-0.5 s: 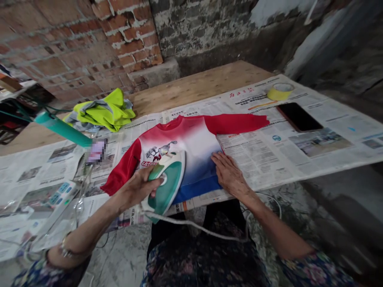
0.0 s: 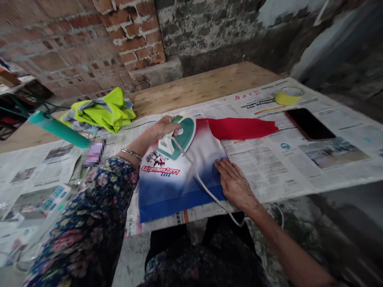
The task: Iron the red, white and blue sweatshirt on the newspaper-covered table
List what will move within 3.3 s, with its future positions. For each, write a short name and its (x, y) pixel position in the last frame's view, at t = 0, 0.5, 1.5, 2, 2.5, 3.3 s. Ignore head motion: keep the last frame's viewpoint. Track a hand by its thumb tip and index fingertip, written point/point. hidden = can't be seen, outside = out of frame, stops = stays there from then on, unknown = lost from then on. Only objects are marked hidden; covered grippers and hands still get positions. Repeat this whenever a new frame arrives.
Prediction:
teal and white iron: (177, 137) (144, 139) (132, 208) (189, 192) (142, 205) (201, 178)
left hand: (182, 130)/(177, 131) (148, 133)/(141, 135) (137, 202)/(120, 209) (196, 184)/(189, 185) (148, 200)/(133, 208) (188, 154)/(190, 165)
right hand: (221, 177)/(210, 164) (222, 177)/(212, 164) (219, 172)/(208, 161) (229, 171)/(219, 158) (229, 172)/(219, 159) (230, 168)/(220, 159)

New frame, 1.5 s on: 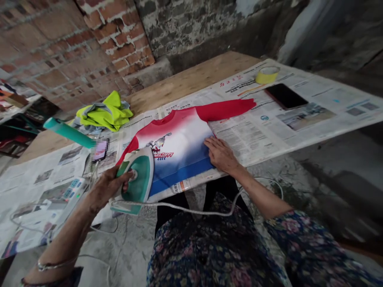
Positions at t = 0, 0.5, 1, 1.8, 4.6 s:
teal and white iron: (135, 180) (181, 163) (143, 178) (190, 151) hidden
left hand: (138, 171)/(125, 180) (184, 154)/(179, 156) (146, 171)/(136, 179) (175, 131)/(180, 142) (168, 178)/(162, 166)
right hand: (209, 150)/(199, 142) (218, 147)/(208, 138) (218, 148)/(209, 139) (218, 144)/(210, 139) unknown

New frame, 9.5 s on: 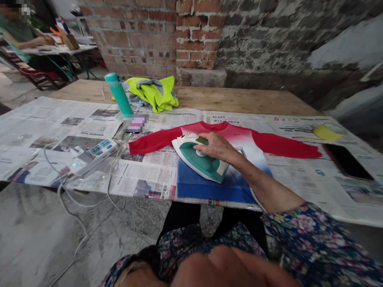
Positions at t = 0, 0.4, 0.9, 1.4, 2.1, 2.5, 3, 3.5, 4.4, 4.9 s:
teal and white iron: (200, 157) (201, 157) (202, 156) (195, 135) (171, 144) (153, 152) (193, 136) (231, 134) (222, 128) (262, 144)
right hand: (193, 147)/(193, 144) (194, 147)/(194, 144) (196, 146)/(195, 141) (186, 124)/(189, 124) (159, 135)/(163, 136) (143, 143)/(146, 144) (187, 125)/(189, 126) (226, 123)/(229, 122) (219, 123)/(215, 115) (255, 133)/(254, 125)

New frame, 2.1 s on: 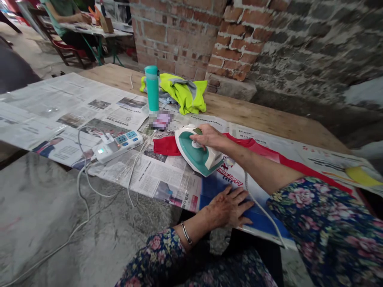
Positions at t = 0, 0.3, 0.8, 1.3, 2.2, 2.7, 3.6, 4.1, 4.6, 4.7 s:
teal and white iron: (198, 149) (180, 154) (226, 147) (260, 153) (252, 144) (298, 172) (242, 212) (315, 229) (299, 193) (293, 192)
left hand: (251, 222)/(251, 202) (249, 218)/(247, 204) (245, 217)/(249, 200) (243, 218)/(248, 200) (230, 224)/(246, 208) (236, 220)/(241, 211) (205, 149)/(208, 142) (206, 149)/(208, 142) (222, 195)/(221, 177) (218, 211)/(219, 196)
right hand: (188, 137)/(191, 139) (171, 143)/(174, 144) (222, 134)/(222, 136) (259, 140)/(260, 139) (251, 138)/(247, 129) (294, 159)/(292, 150) (242, 208)/(230, 191) (309, 209)/(304, 197) (301, 178)/(295, 169) (295, 175)/(290, 165)

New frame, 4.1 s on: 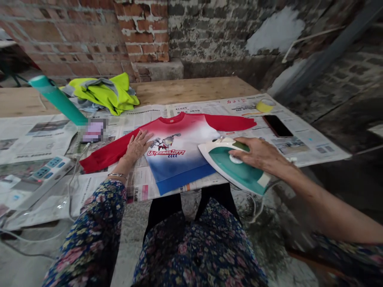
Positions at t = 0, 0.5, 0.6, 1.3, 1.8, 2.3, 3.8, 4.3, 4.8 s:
teal and white iron: (235, 164) (214, 144) (213, 146) (226, 146) (219, 154) (244, 147) (234, 144) (214, 125) (180, 124)
left hand: (152, 142)/(153, 135) (171, 175)/(169, 161) (172, 189)/(172, 177) (156, 191)/(156, 191) (179, 163)/(180, 157) (183, 170)/(187, 158) (181, 169)/(182, 157) (183, 172)/(188, 160) (183, 172)/(189, 160)
right hand: (226, 152)/(225, 145) (209, 133)/(208, 128) (207, 133)/(206, 126) (220, 136)/(220, 129) (217, 143)/(215, 136) (240, 136)/(240, 127) (230, 131)/(229, 124) (208, 115)/(208, 112) (174, 117)/(172, 111)

